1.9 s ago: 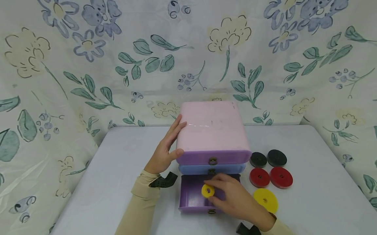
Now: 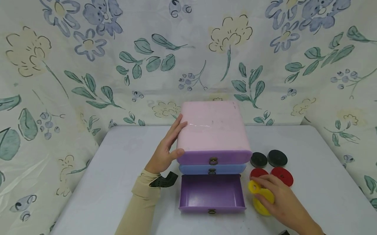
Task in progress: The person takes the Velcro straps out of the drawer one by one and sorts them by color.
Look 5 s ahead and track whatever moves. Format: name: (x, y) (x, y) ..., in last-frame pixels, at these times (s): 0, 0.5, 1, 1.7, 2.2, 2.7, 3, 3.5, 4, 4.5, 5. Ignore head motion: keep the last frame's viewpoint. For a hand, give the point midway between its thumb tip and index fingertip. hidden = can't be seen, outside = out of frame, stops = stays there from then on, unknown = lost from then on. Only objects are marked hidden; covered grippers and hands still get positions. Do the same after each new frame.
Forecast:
small yellow Velcro roll: (254, 187) (267, 187) (277, 191) (286, 198) (287, 201) stops
right hand: (242, 186) (255, 187) (265, 192) (274, 200) (274, 203) (274, 203) (270, 199) (256, 195) (239, 198) (227, 207) (219, 214)

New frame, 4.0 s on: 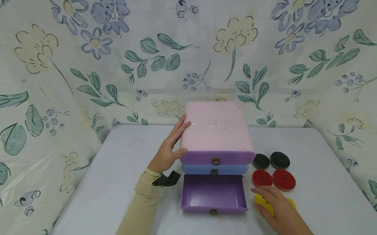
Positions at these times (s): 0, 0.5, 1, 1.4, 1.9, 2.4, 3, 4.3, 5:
purple plastic drawer: (214, 195) (214, 195) (214, 195) (214, 195) (214, 195) (214, 195) (214, 193) (213, 184) (214, 180)
right hand: (241, 199) (230, 207) (221, 214) (214, 220) (210, 224) (206, 223) (204, 216) (204, 194) (204, 185)

